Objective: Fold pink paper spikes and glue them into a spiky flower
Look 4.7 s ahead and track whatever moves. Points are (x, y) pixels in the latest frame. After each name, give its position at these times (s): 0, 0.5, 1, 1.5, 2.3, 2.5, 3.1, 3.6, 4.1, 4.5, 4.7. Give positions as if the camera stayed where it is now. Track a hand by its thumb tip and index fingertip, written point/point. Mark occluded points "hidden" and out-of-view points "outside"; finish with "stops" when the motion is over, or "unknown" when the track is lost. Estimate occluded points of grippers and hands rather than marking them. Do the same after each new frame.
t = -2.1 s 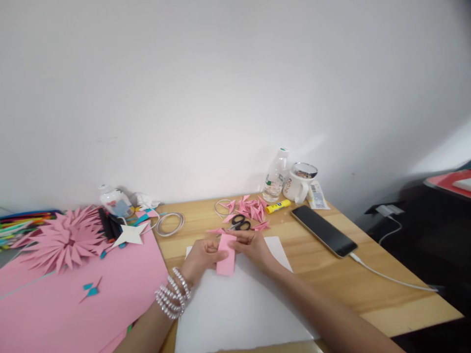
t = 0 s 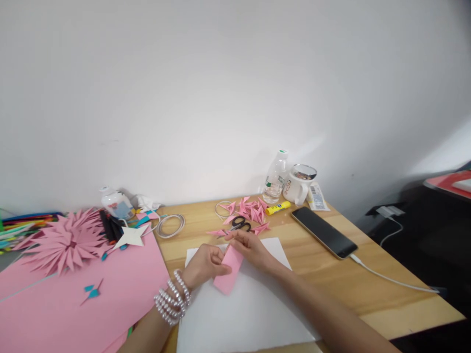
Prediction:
small pink folded paper: (229, 269) (225, 263) (224, 258) (224, 257) (225, 257) (225, 258) (228, 252) (231, 243) (230, 243) (229, 245) (226, 244)
left hand: (237, 271)/(219, 267) (230, 251)/(225, 261) (228, 245)/(227, 255) (227, 246)/(229, 254) (230, 250)/(227, 253) (228, 247)/(226, 255) (228, 253)/(233, 248) (226, 249)/(230, 241) (226, 249)/(228, 247) (224, 244)/(227, 243) (217, 236)/(217, 240)
right hand: (229, 245)/(227, 242) (228, 251)/(228, 250) (227, 249)/(224, 248) (230, 248)/(225, 247) (231, 249)/(225, 248) (231, 250)/(224, 247) (233, 244)/(229, 239) (236, 237)/(233, 231) (236, 233)/(228, 231) (232, 239)/(227, 232) (229, 250)/(231, 224)

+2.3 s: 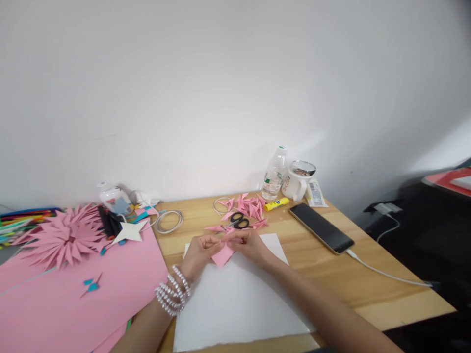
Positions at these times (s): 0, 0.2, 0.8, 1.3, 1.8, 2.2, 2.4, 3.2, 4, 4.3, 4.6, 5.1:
small pink folded paper: (223, 252) (223, 253) (225, 247) (229, 238) (228, 238) (226, 240) (224, 239) (222, 233) (224, 230) stops
left hand: (228, 245)/(225, 248) (225, 242)/(223, 250) (225, 248)/(230, 243) (224, 244)/(227, 236) (224, 244)/(225, 243) (222, 239)/(225, 238) (214, 231)/(215, 236) (212, 227)/(212, 222) (224, 239)/(214, 219) (222, 239)/(219, 223) (222, 239)/(224, 226) (222, 239)/(224, 231)
right hand: (228, 244)/(222, 243) (229, 245)/(221, 242) (230, 239)/(227, 235) (234, 232)/(231, 227) (233, 229)/(226, 226) (230, 235)/(225, 228) (227, 245)/(229, 220) (225, 254)/(222, 236) (227, 241)/(231, 238) (225, 245)/(223, 236) (227, 243)/(224, 231) (226, 243)/(227, 239)

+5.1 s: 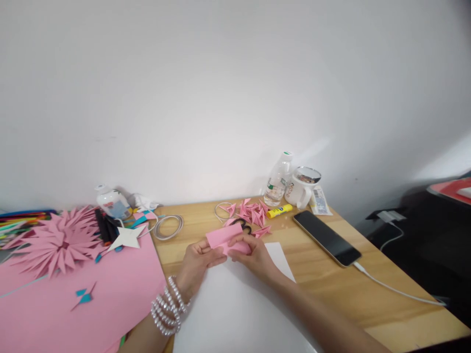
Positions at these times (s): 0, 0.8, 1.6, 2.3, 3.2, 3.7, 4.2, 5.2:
small pink folded paper: (227, 238) (229, 240) (225, 237) (218, 236) (224, 238) (225, 238) stops
left hand: (225, 248)/(226, 239) (227, 250)/(229, 242) (224, 246)/(225, 238) (212, 235)/(213, 231) (221, 243)/(221, 240) (226, 248)/(226, 252) (230, 258)/(229, 251) (230, 255)/(233, 253)
right hand: (229, 253)/(230, 248) (230, 255)/(230, 247) (236, 255)/(235, 237) (227, 258)/(222, 247) (226, 256)/(227, 255) (229, 250)/(230, 246) stops

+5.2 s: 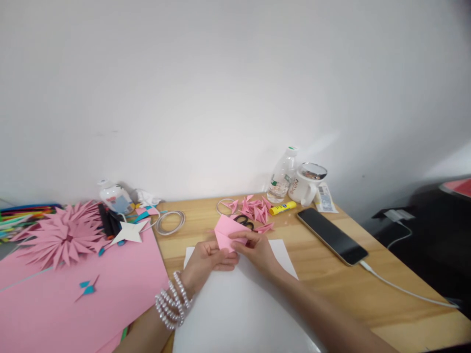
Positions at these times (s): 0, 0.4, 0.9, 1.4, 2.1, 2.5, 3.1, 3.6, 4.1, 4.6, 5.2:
small pink folded paper: (230, 233) (229, 233) (225, 233) (223, 241) (224, 243) (227, 238) (231, 243) (232, 242) (231, 242) (232, 244) (235, 245)
left hand: (231, 251)/(235, 249) (234, 250)/(234, 250) (226, 248)/(227, 249) (216, 234)/(219, 240) (220, 236)/(228, 238) (229, 249)/(235, 239) (229, 253)/(229, 245) (227, 247)/(226, 242) (228, 248)/(226, 245) (228, 248)/(227, 248) (233, 250)/(232, 253)
right hand: (233, 244)/(230, 239) (232, 250)/(234, 224) (238, 242)/(236, 221) (229, 251)/(226, 247) (226, 264)/(226, 257) (232, 249)/(232, 252) (229, 253)/(227, 245) (231, 251)/(229, 242) (232, 251)/(229, 243) (234, 252)/(229, 246) (235, 254)/(233, 243)

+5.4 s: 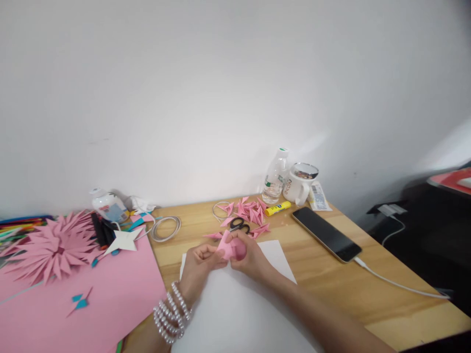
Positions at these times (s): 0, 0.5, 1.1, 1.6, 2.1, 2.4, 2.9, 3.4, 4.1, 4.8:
small pink folded paper: (231, 247) (224, 253) (226, 248) (218, 244) (219, 238) (217, 242) (215, 244) (220, 239) (219, 236) (218, 234)
left hand: (227, 252)/(226, 256) (220, 250)/(219, 249) (224, 252)/(225, 258) (217, 243)/(220, 238) (217, 244)/(220, 233) (217, 246)/(220, 237) (218, 248)/(220, 239) (222, 253)/(225, 237) (216, 242)/(211, 229) (219, 248)/(218, 248)
right hand: (235, 258)/(229, 244) (230, 251)/(222, 249) (232, 244)/(227, 240) (228, 259)/(220, 246) (225, 255)/(222, 245) (223, 258)/(220, 250) (223, 258)/(220, 254) (227, 249)/(225, 252) (229, 243)/(231, 251) (227, 250)/(229, 249)

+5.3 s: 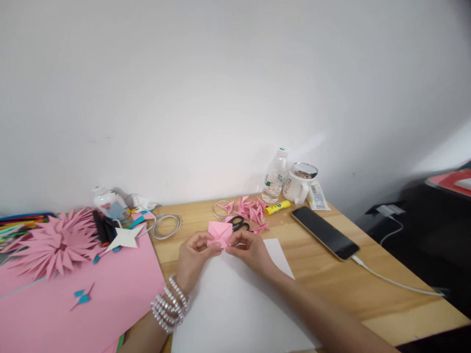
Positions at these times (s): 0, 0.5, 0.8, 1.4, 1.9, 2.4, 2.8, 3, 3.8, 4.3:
left hand: (221, 245)/(214, 241) (225, 246)/(219, 236) (223, 245)/(221, 242) (225, 247)/(223, 244) (225, 247)/(224, 245) (226, 248)/(223, 248) (226, 250)/(222, 250) (227, 251)/(224, 250) (221, 244)/(220, 241) (221, 244)/(221, 244)
right hand: (226, 249)/(231, 246) (229, 247)/(231, 240) (228, 247)/(225, 239) (227, 248)/(229, 239) (229, 250)/(224, 237) (227, 250)/(223, 241) (227, 251)/(223, 243) (227, 251)/(224, 244) (225, 251)/(229, 224) (222, 255)/(226, 244)

